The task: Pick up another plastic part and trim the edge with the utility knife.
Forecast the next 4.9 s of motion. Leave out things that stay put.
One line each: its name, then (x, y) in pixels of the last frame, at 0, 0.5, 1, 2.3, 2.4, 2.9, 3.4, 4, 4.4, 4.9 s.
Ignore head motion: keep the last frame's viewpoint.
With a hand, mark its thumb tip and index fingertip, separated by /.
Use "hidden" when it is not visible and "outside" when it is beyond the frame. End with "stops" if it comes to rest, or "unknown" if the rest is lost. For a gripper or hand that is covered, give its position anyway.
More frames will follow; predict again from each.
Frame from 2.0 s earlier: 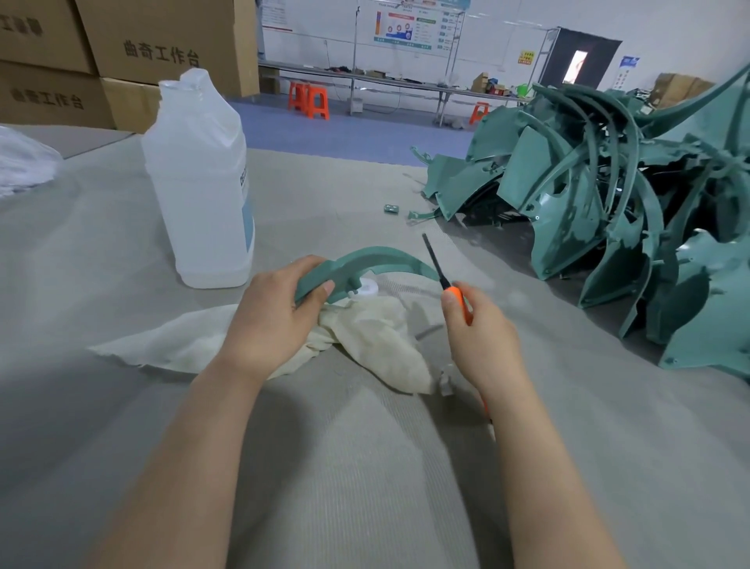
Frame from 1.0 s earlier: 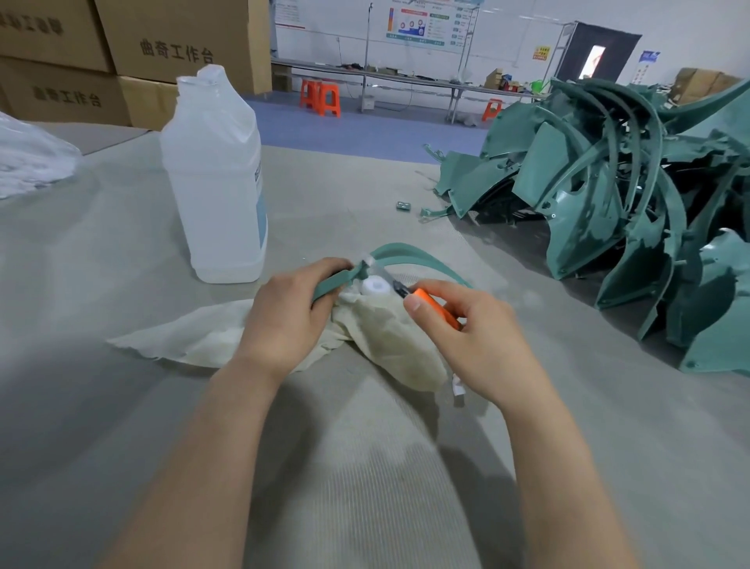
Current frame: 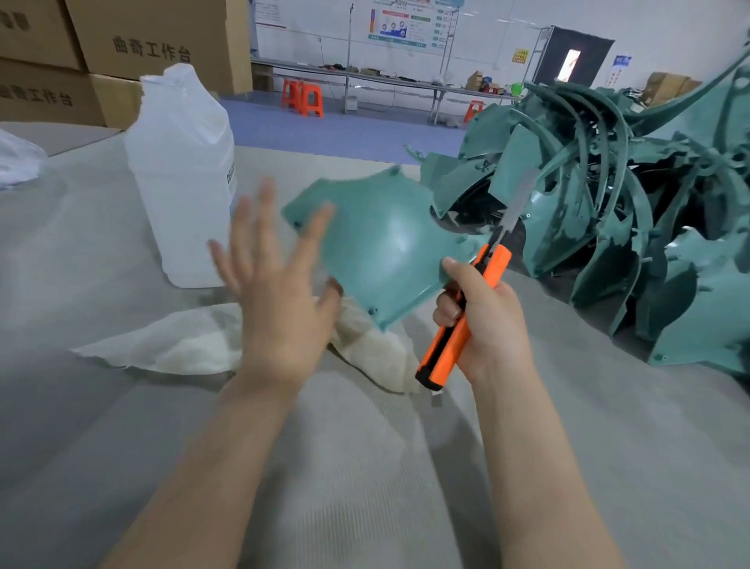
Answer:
curved green plastic part: (384, 243) (324, 254) (309, 247) (314, 244) (299, 244) (394, 270) (387, 302) (268, 237) (290, 247) (326, 252)
orange utility knife: (472, 298) (412, 290) (372, 315) (490, 314) (503, 310) (448, 306) (484, 308) (389, 306) (388, 308) (436, 286)
left hand: (321, 283)/(322, 209) (322, 257)/(323, 251) (302, 258)/(307, 250) (292, 249)/(291, 242) (289, 247)/(288, 237) (335, 308)/(366, 275) (365, 277)/(391, 288) (289, 230)/(303, 220) (311, 245)/(315, 239) (339, 251)/(352, 240)
right hand: (440, 264)/(466, 283) (413, 262)/(408, 285) (349, 309)/(359, 312) (500, 263)/(483, 294) (505, 256)/(488, 285) (448, 229)/(415, 267) (442, 293)/(430, 273) (369, 289)/(387, 329) (361, 298)/(388, 333) (415, 262)/(444, 312)

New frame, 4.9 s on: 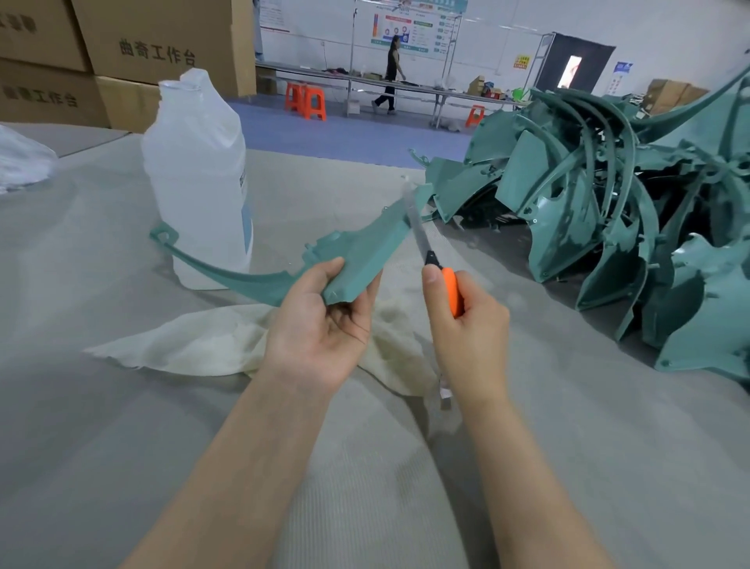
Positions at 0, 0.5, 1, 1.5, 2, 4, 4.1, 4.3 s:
curved green plastic part: (340, 256) (326, 262) (341, 260) (339, 266) (336, 252) hidden hidden (336, 259)
orange utility knife: (449, 291) (458, 305) (474, 300) (501, 295) (448, 299) (382, 335) (382, 334) (400, 318)
right hand: (429, 267)/(456, 317) (416, 272)/(418, 297) (437, 260)/(439, 267) (468, 290)/(464, 283) (402, 264)/(427, 258) (344, 333)/(386, 354) (346, 332)/(385, 354) (368, 312)/(402, 341)

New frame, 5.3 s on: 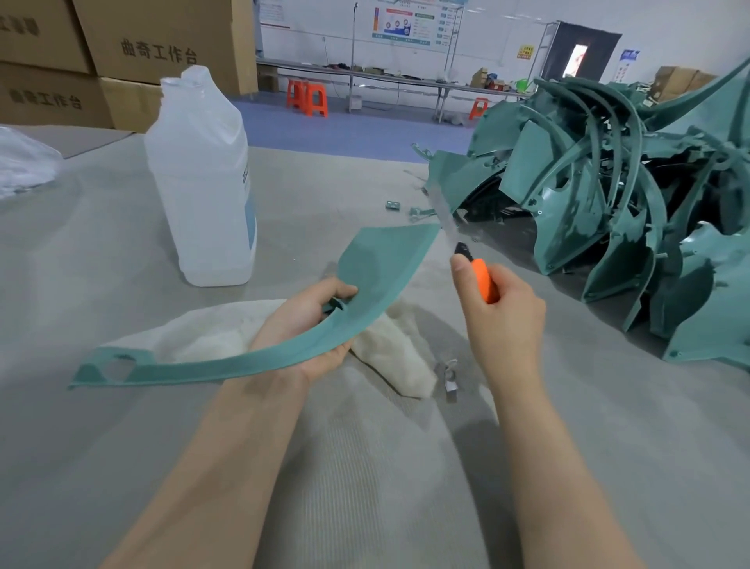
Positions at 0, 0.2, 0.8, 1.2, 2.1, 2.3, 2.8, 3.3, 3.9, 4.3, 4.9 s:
curved green plastic part: (363, 285) (355, 276) (357, 273) (357, 275) (343, 274) (340, 274) (329, 265) (328, 261) (318, 257) (379, 259) (388, 256)
orange utility knife: (482, 282) (481, 304) (465, 302) (453, 304) (404, 319) (403, 320) (387, 326) (392, 327) (347, 361) (438, 307) (466, 306)
left hand: (361, 288)/(363, 289) (344, 279)/(345, 284) (346, 275)/(343, 279) (347, 280)/(342, 284) (337, 275)/(331, 273) (337, 273)/(330, 272) (324, 266)/(326, 267) (322, 265)/(308, 271) (313, 262)/(308, 263) (369, 260)/(399, 280) (399, 274)/(409, 317)
right hand: (456, 254)/(488, 305) (463, 257)/(464, 270) (467, 250)/(462, 309) (452, 258)/(459, 315) (390, 285)/(398, 341) (387, 287)/(398, 342) (365, 296)/(384, 346) (372, 290)/(385, 340) (312, 340)/(349, 385) (404, 273)/(411, 298) (455, 249)/(445, 287)

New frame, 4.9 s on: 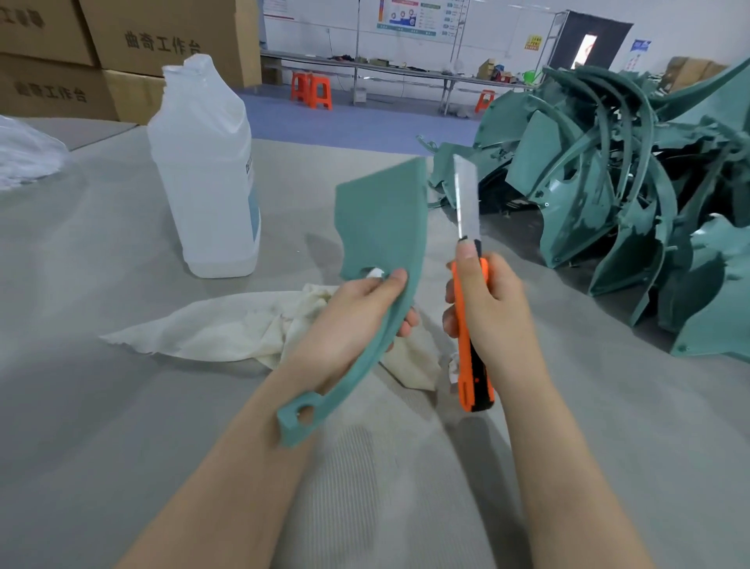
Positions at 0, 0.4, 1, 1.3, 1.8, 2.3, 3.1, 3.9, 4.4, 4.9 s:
curved green plastic part: (393, 246) (362, 239) (362, 233) (348, 233) (338, 235) (332, 237) (319, 240) (313, 243) (307, 243) (349, 234)
orange utility knife: (471, 298) (434, 306) (431, 314) (409, 330) (395, 334) (386, 339) (400, 342) (368, 373) (384, 357) (481, 332)
left hand: (403, 265)/(413, 309) (374, 255)/(373, 289) (379, 252)/(376, 282) (363, 259)/(359, 279) (352, 250)/(348, 270) (343, 258)/(363, 249) (342, 254)/(340, 270) (338, 245)/(338, 262) (332, 248)/(335, 268) (362, 261)/(359, 303)
right hand: (460, 240)/(450, 278) (424, 267)/(434, 310) (417, 271)/(425, 322) (392, 287)/(406, 335) (381, 291)/(406, 338) (370, 295)/(390, 343) (375, 286)/(398, 352) (345, 330)/(369, 377) (359, 299)/(365, 352) (465, 320)/(482, 310)

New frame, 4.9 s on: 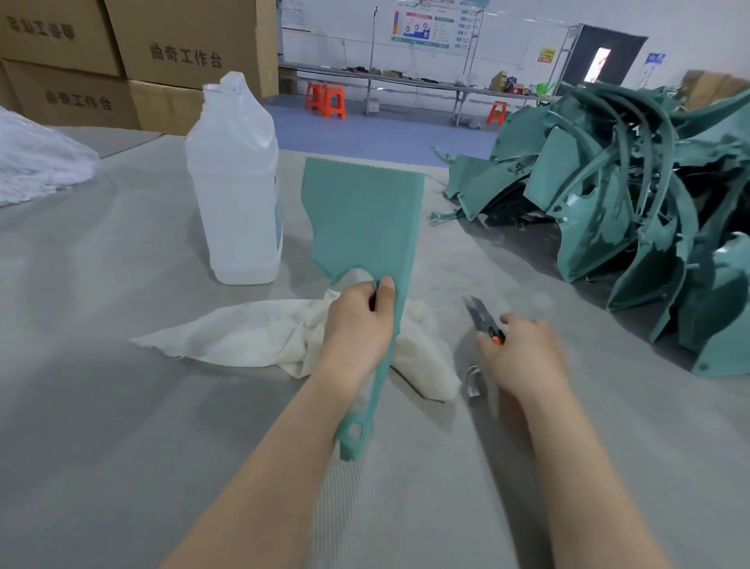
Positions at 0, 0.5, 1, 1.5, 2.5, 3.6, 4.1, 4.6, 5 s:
curved green plastic part: (373, 246) (413, 241) (434, 262) (370, 251) (445, 259) (371, 267) (358, 263) (371, 261) (368, 260)
orange utility knife: (499, 345) (506, 357) (513, 369) (520, 382) (541, 324) (478, 303) (443, 308) (486, 294) (469, 299)
left hand: (385, 273)/(380, 313) (406, 292)/(393, 324) (432, 279)/(400, 248) (359, 241)/(377, 249) (378, 262)/(423, 300) (390, 269)/(396, 261) (374, 263)/(385, 257) (392, 260)/(402, 253) (387, 260)/(398, 249)
right hand: (483, 332)/(500, 323) (431, 264)/(442, 258) (456, 268)/(451, 256) (473, 328)/(506, 313) (522, 263)/(532, 291) (456, 269)/(469, 316) (410, 285)/(425, 322) (465, 262)/(460, 294) (440, 269)/(452, 312)

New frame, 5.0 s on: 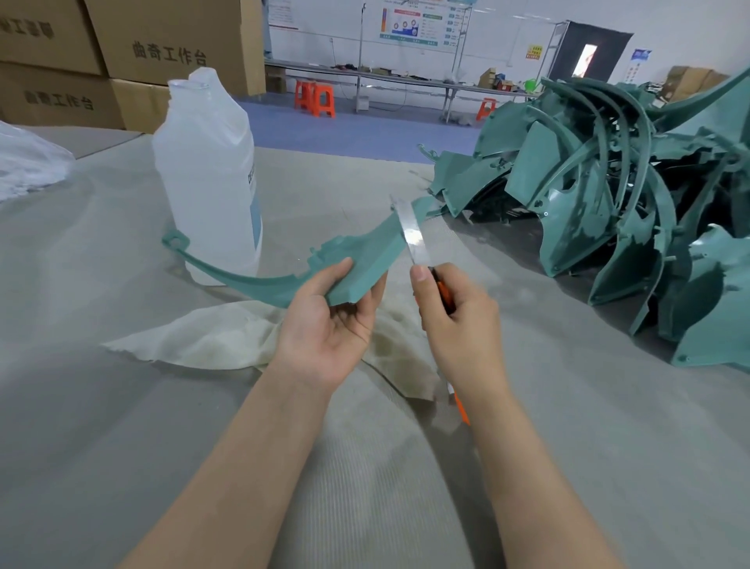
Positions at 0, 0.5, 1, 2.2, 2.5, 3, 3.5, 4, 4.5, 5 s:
curved green plastic part: (342, 258) (327, 260) (324, 260) (351, 271) (323, 261) (339, 262) (338, 261) (335, 260) (330, 256) (311, 249)
orange utility knife: (443, 296) (405, 311) (379, 327) (464, 317) (452, 307) (456, 293) (461, 291) (450, 291) (437, 310) (479, 370)
left hand: (362, 257)/(373, 246) (342, 260)/(352, 252) (333, 260)/(347, 252) (370, 276)/(374, 271) (340, 262)/(340, 257) (352, 267)/(354, 261) (351, 268)/(356, 263) (348, 267)/(352, 262) (345, 262)/(345, 256) (325, 256)/(319, 247)
right hand: (415, 265)/(428, 309) (368, 290)/(391, 322) (341, 313)/(370, 341) (448, 249)/(442, 272) (432, 267)/(438, 293) (438, 260)/(443, 302) (445, 257)/(442, 299) (433, 259)/(439, 304) (427, 257)/(415, 290) (509, 294)/(501, 287)

